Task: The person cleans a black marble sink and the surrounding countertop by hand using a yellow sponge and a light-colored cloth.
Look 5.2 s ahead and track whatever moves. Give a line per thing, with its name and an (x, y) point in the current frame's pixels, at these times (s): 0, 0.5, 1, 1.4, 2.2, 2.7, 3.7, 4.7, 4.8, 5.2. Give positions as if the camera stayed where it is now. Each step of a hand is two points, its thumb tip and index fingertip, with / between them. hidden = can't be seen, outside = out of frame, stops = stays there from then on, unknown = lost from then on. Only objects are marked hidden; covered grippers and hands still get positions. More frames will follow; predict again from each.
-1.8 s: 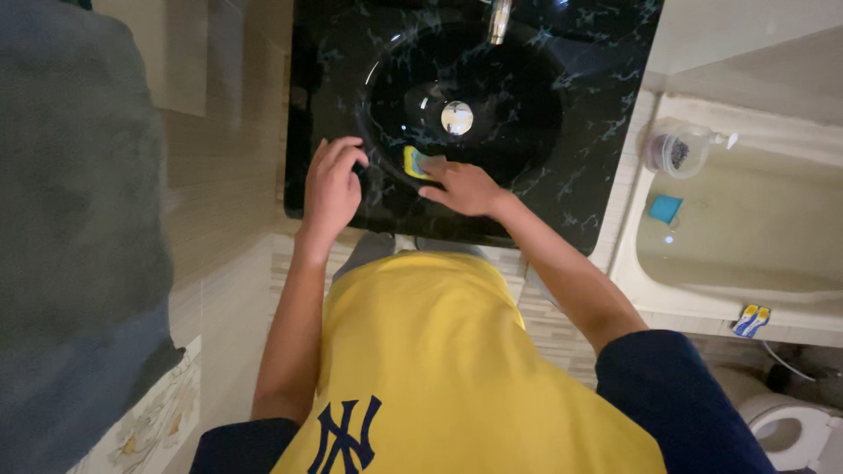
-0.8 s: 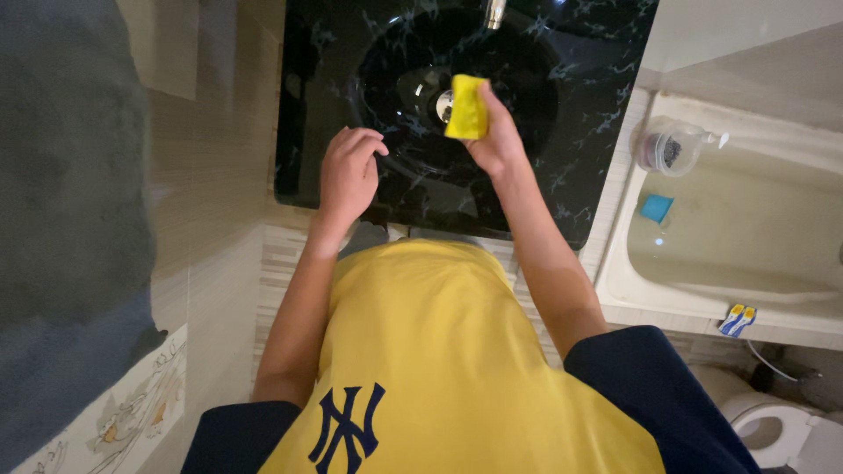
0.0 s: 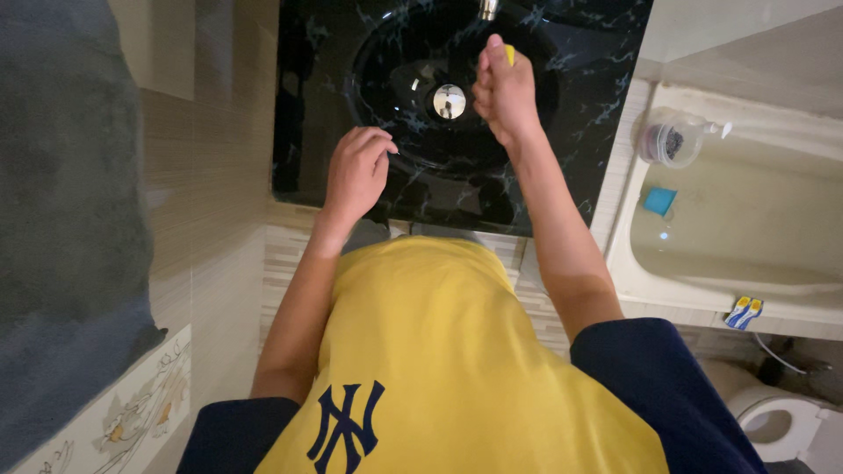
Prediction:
yellow and blue sponge: (507, 58) (517, 40) (487, 94) (433, 126) (317, 123) (330, 98) (275, 113) (344, 162) (324, 177) (328, 124)
left hand: (383, 152)/(388, 149) (385, 147)/(390, 145) (388, 148)/(393, 146) (403, 135)/(388, 101) (363, 151)/(323, 104) (381, 145)/(339, 86) (343, 139)/(277, 97) (387, 202)/(347, 149) (367, 210)/(326, 158) (378, 167)/(332, 112)
right hand: (498, 37)/(489, 68) (510, 20)/(510, 66) (484, 74)/(472, 102) (427, 113)/(420, 104) (439, 126)/(427, 131) (444, 127)/(428, 134) (428, 125)/(415, 135) (420, 129)/(413, 133) (415, 135)/(411, 133) (377, 143)/(372, 130)

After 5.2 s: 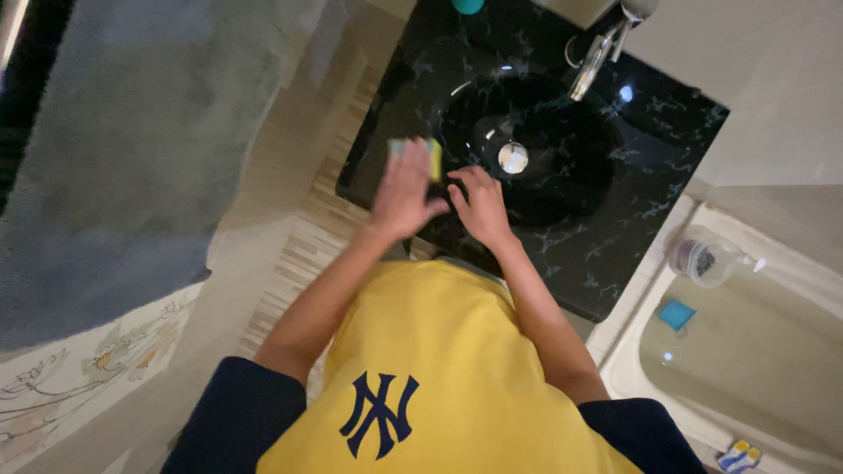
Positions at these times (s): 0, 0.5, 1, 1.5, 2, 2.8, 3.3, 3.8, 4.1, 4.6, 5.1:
yellow and blue sponge: (415, 158) (366, 140) (378, 179) (422, 200) (414, 201) (438, 215) (419, 176) (399, 195) (426, 189) (465, 239) (405, 228)
left hand: (444, 209)/(422, 150) (406, 184)/(376, 130) (406, 224)/(389, 169) (441, 247)/(430, 191) (456, 240)/(420, 195) (478, 225)/(433, 215) (402, 200)/(405, 167) (360, 189)/(368, 164) (368, 187)/(383, 166) (359, 182)/(374, 161) (369, 182)/(384, 166)
right hand: (453, 189)/(452, 177) (451, 186)/(449, 174) (452, 187)/(450, 172) (452, 192)/(449, 172) (465, 198)/(461, 179) (482, 207)/(474, 189) (450, 210)/(442, 177) (373, 248)/(392, 194) (377, 216)/(419, 179) (410, 249)/(455, 224) (363, 252)/(402, 219)

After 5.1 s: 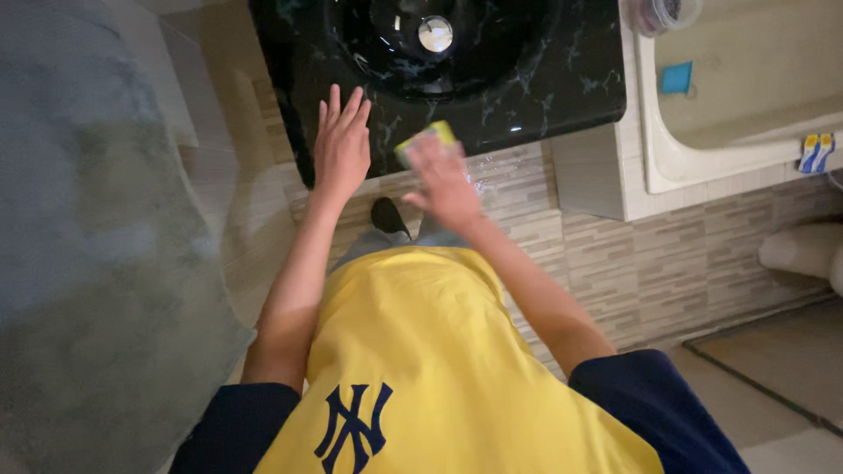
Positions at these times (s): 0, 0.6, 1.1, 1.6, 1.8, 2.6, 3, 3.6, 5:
yellow and blue sponge: (425, 145) (411, 155) (441, 161) (563, 130) (568, 130) (588, 127) (529, 146) (436, 160) (326, 127)
left hand: (364, 128)/(365, 102) (360, 129)/(368, 102) (360, 125)/(370, 97) (365, 120)/(372, 91) (367, 117)/(374, 88) (374, 114)/(382, 87) (375, 122)/(384, 94) (410, 173)/(417, 169) (342, 141)/(337, 123)
right hand: (406, 194)/(417, 139) (395, 203)/(402, 154) (417, 158)/(460, 153) (567, 111)/(552, 99) (591, 110)/(572, 92) (587, 115)/(579, 114) (524, 138)/(512, 139) (474, 145)/(436, 155) (374, 170)/(357, 172)

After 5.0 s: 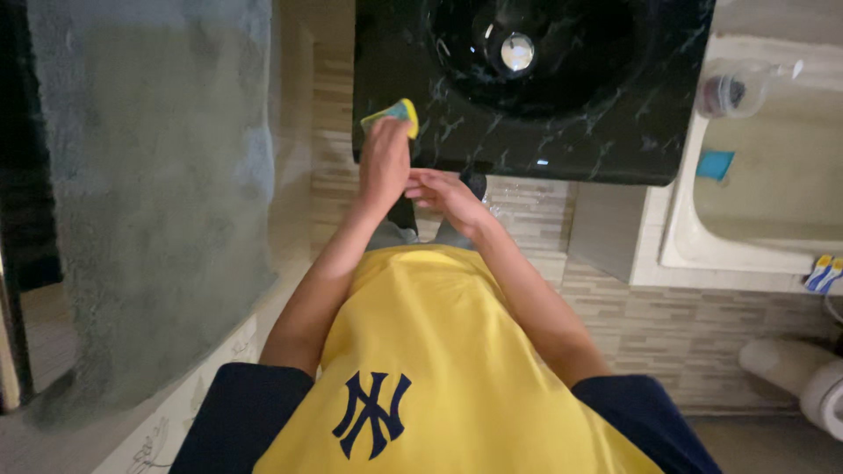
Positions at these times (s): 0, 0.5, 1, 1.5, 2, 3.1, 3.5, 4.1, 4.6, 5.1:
yellow and blue sponge: (393, 121) (393, 40) (388, 103) (441, 96) (432, 21) (481, 92) (481, 88) (476, 76) (486, 145) (450, 124)
left hand: (402, 139)/(405, 121) (436, 86)/(405, 34) (424, 142)/(398, 97) (468, 144)/(454, 95) (473, 77)/(446, 38) (510, 117)/(487, 89) (512, 122)/(491, 97) (409, 96)/(412, 74) (393, 82)/(397, 62) (417, 110)/(415, 88)
right hand: (423, 177)/(405, 172) (469, 155)/(452, 145) (484, 126)/(468, 120) (509, 100)/(495, 92) (541, 81)/(521, 80) (582, 83)/(557, 82) (550, 101)/(541, 86) (443, 100)/(469, 59) (474, 194)/(468, 140) (456, 177)/(438, 132)

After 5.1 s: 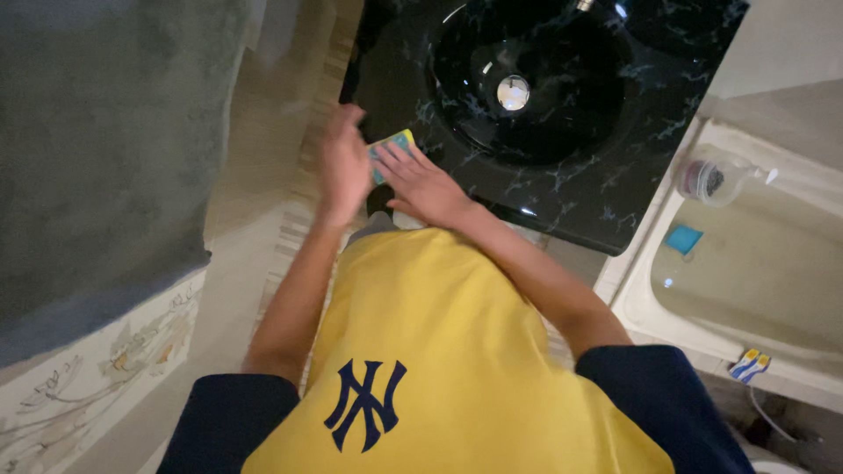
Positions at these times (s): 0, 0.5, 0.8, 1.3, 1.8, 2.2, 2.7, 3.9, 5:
yellow and blue sponge: (391, 155) (392, 139) (362, 79) outside outside outside outside outside outside
teal soap pump bottle: hidden hidden hidden outside outside (607, 30) outside outside outside
left hand: (361, 135)/(363, 113) (434, 163)/(394, 125) (411, 94)/(358, 61) (422, 42)/outside outside outside outside outside outside
right hand: (389, 208)/(378, 160) (488, 149)/(487, 115) (467, 90)/(466, 51) outside outside (596, 4)/outside outside (615, 47)/(648, 25) (607, 89)/(629, 68)

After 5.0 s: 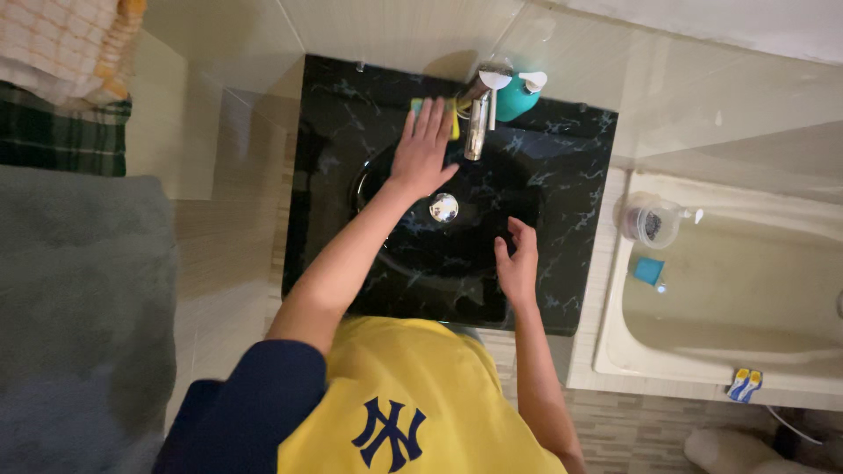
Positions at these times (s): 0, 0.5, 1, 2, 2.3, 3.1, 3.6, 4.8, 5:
yellow and blue sponge: (435, 118) (360, 95) (302, 82) (342, 110) (291, 73) (385, 83) (316, 94) (292, 123) (322, 124)
left hand: (455, 167)/(443, 107) (411, 141)/(370, 85) (355, 111)/(309, 68) (375, 140)/(349, 95) (340, 101)/(301, 62) (419, 128)/(393, 76) (363, 132)/(324, 85) (339, 156)/(297, 110) (364, 165)/(325, 115)
right hand: (500, 238)/(513, 219) (478, 225)/(489, 205) (439, 219)/(444, 196) (393, 162)/(384, 118) (394, 161)/(383, 120) (406, 216)/(408, 178) (433, 219)/(441, 189) (427, 209)/(434, 192) (412, 203)/(418, 189)

